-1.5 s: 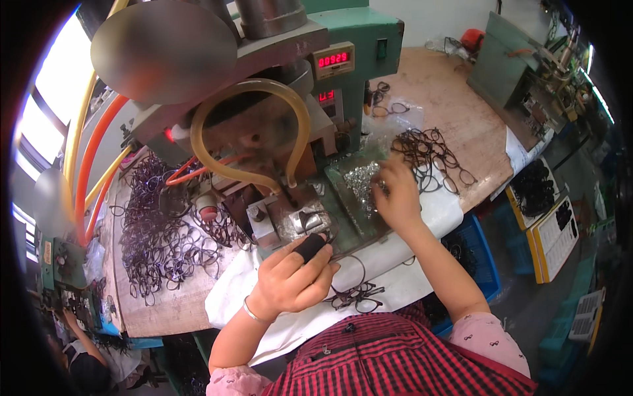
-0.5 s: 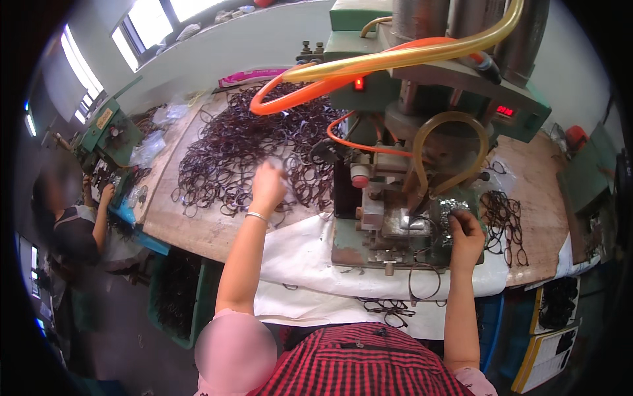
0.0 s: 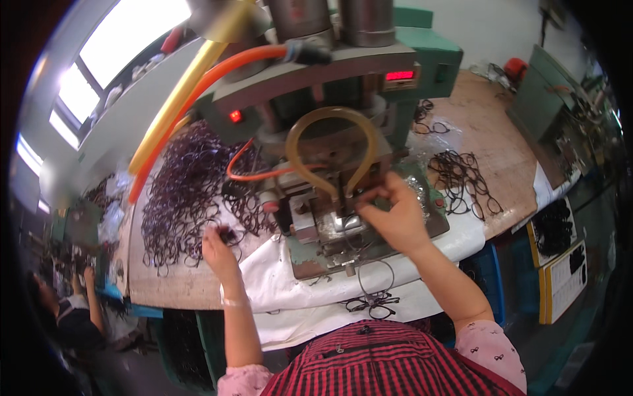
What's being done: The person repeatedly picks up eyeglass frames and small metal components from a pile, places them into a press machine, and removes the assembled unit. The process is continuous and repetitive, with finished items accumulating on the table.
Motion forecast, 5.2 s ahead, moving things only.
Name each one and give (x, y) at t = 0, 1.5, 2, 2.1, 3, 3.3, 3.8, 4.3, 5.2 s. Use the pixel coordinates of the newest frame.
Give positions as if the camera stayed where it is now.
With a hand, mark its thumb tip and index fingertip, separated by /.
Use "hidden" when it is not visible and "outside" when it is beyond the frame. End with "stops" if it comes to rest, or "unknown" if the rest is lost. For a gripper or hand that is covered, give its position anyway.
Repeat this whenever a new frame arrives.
dark eyeglass frame: (224, 235) (250, 169) (253, 238) (246, 257) (366, 263) (364, 262) (379, 258) stops
left hand: (212, 225)/(225, 226) (283, 208)/(276, 184) (256, 245)/(252, 232) (248, 258)/(236, 247) (361, 262)/(362, 267) (363, 261)/(361, 262) (283, 293)/(282, 289) (285, 292)/(288, 288) (388, 244)/(402, 228)
right hand: (360, 206)/(366, 186) (408, 196)/(409, 190) (384, 199)/(384, 191) (357, 207)/(358, 197) (415, 205)/(420, 199) (394, 210)/(394, 201) (403, 187)/(402, 179) (406, 222)/(404, 214) (401, 197)/(385, 186)

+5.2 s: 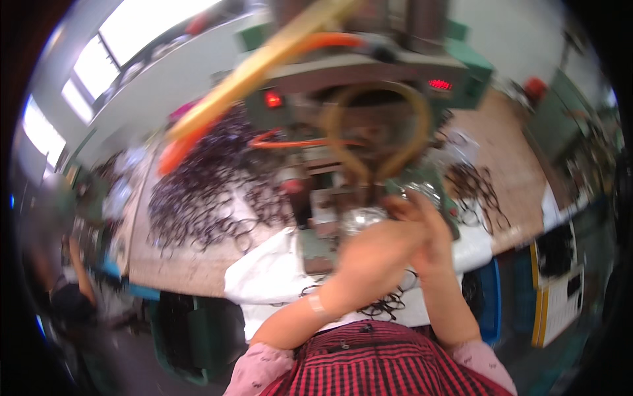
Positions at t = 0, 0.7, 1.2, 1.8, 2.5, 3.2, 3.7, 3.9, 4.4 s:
dark eyeglass frame: hidden (229, 230) (384, 260) (391, 262) (391, 262) hidden hidden hidden hidden
dark eyeglass frame: hidden hidden hidden hidden (216, 241) (264, 173) (383, 255) (382, 258) (386, 262)
left hand: (405, 247)/(421, 232) (213, 216)/(215, 213) (370, 238)/(385, 255) (288, 260)/(284, 249) (247, 222)/(244, 219) (288, 175)/(277, 175) (373, 246)/(383, 261) (372, 243)/(381, 256) (248, 257)/(242, 249)
right hand: (420, 202)/(404, 190) (441, 221)/(441, 213) (425, 202)/(427, 199) (437, 199)/(436, 192) (425, 213)/(425, 204) (360, 213)/(370, 176) (428, 213)/(432, 207) (430, 203)/(433, 199) (434, 212)/(433, 206)

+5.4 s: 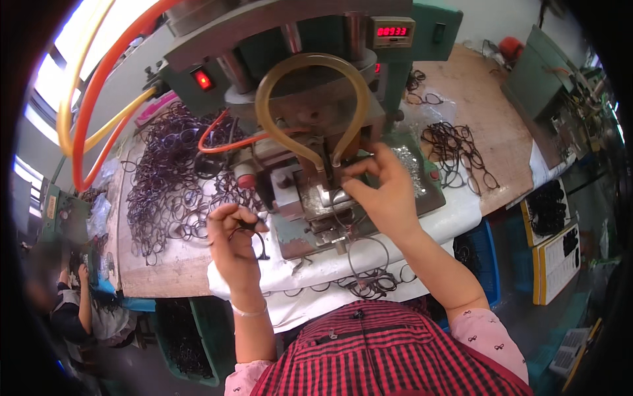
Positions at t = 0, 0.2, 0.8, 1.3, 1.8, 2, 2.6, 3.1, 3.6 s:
dark eyeglass frame: (247, 236) (228, 199) (355, 235) (358, 238) (358, 238) (358, 238) (358, 238) hidden hidden
dark eyeglass frame: hidden hidden hidden hidden (193, 219) (190, 222) (216, 221) (361, 235) (367, 239)
left hand: (212, 220)/(232, 207) (183, 216)/(225, 163) (347, 204)/(389, 224) (348, 260)/(380, 268) (205, 207)/(204, 214) (181, 208)/(187, 214) (188, 226)/(183, 220) (355, 244)/(350, 250) (358, 246)/(356, 244)
right hand: (348, 183)/(352, 154) (334, 188)/(344, 142) (401, 171)/(405, 167) (413, 163)/(414, 159) (408, 176)/(408, 169) (434, 193)/(434, 186) (339, 186)/(346, 145) (403, 182)/(407, 172) (400, 177)/(404, 172)

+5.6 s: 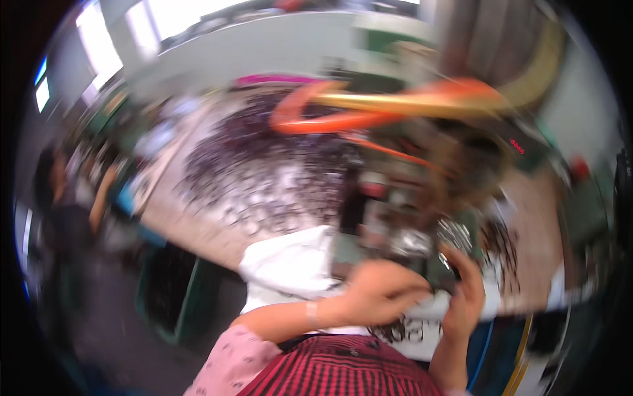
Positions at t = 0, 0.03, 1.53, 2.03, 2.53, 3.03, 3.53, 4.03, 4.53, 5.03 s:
dark eyeglass frame: hidden hidden hidden hidden (241, 208) (298, 211) (358, 193) (420, 283) stops
left hand: (414, 296)/(415, 287) (427, 302)/(427, 293) (409, 282)/(411, 284) (355, 282)/(360, 278) (244, 210)/(243, 207) (295, 216)/(294, 215) (354, 198)/(352, 193) (402, 280)/(405, 283) (306, 236)/(306, 224) (280, 222)/(280, 207)
right hand: (439, 282)/(440, 255) (447, 289)/(443, 264) (460, 242)/(461, 240) (463, 242)/(467, 236) (457, 259)/(459, 254) (420, 234)/(432, 213) (414, 251)/(430, 217) (451, 246)/(457, 243) (458, 247)/(458, 240) (464, 262)/(467, 259)

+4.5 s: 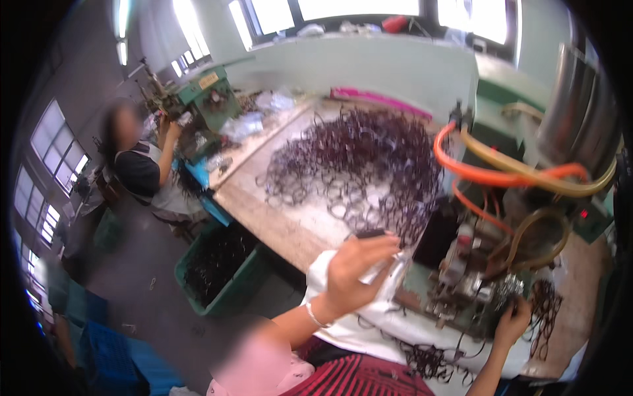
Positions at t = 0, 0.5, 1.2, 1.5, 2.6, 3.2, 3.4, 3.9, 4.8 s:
dark eyeglass frame: hidden (355, 220) (441, 256) (475, 305) (479, 325) (479, 325) (479, 325) hidden hidden
dark eyeglass frame: hidden hidden hidden hidden hidden (339, 206) (370, 234) (390, 224) (462, 327)
left hand: (390, 260)/(396, 249) (358, 237)/(362, 222) (420, 252)/(426, 234) (461, 284)/(460, 277) (390, 265)/(402, 254) (354, 210)/(355, 209) (380, 234)/(389, 235) (448, 246)/(470, 240) (429, 300)/(430, 296)
right hand: (513, 303)/(515, 296) (514, 319)/(517, 317) (490, 280)/(505, 260) (490, 302)/(504, 279) (512, 307)/(516, 299) (498, 296)/(511, 276) (489, 281)/(506, 258) (482, 295)/(503, 268) (511, 303)/(512, 304)

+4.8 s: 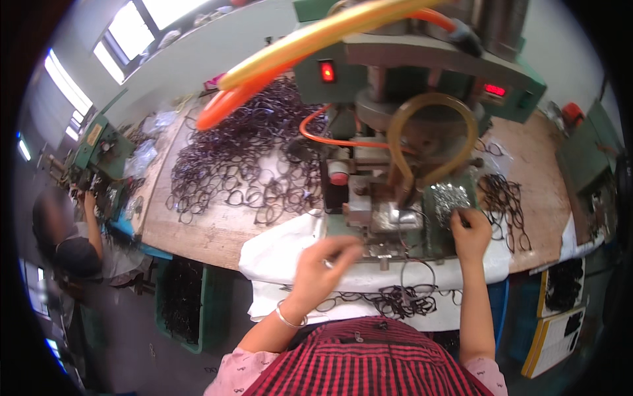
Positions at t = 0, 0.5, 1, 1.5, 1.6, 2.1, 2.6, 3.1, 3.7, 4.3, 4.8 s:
brown eyeglass frame: hidden hidden (261, 180) (253, 191) (254, 192) (267, 249) (321, 167) (319, 164) (408, 250) (412, 257) (415, 262)
left hand: (355, 249)/(356, 243) (249, 197)/(250, 192) (269, 188)/(253, 170) (258, 183)/(254, 182) (254, 185)/(252, 185) (247, 257)/(225, 212) (310, 177)/(300, 181) (323, 176)/(305, 170) (400, 261)/(404, 263) (396, 272)/(378, 255) (378, 256)/(379, 248)
right hand: (457, 213)/(458, 213) (463, 219)/(463, 214) (453, 214)/(458, 211) (453, 216)/(457, 215) (461, 218)/(463, 216) (439, 204)/(441, 197) (402, 207)/(420, 174) (403, 205)/(416, 168) (452, 222)/(456, 220) (463, 209)/(465, 203) (446, 207)/(447, 200)

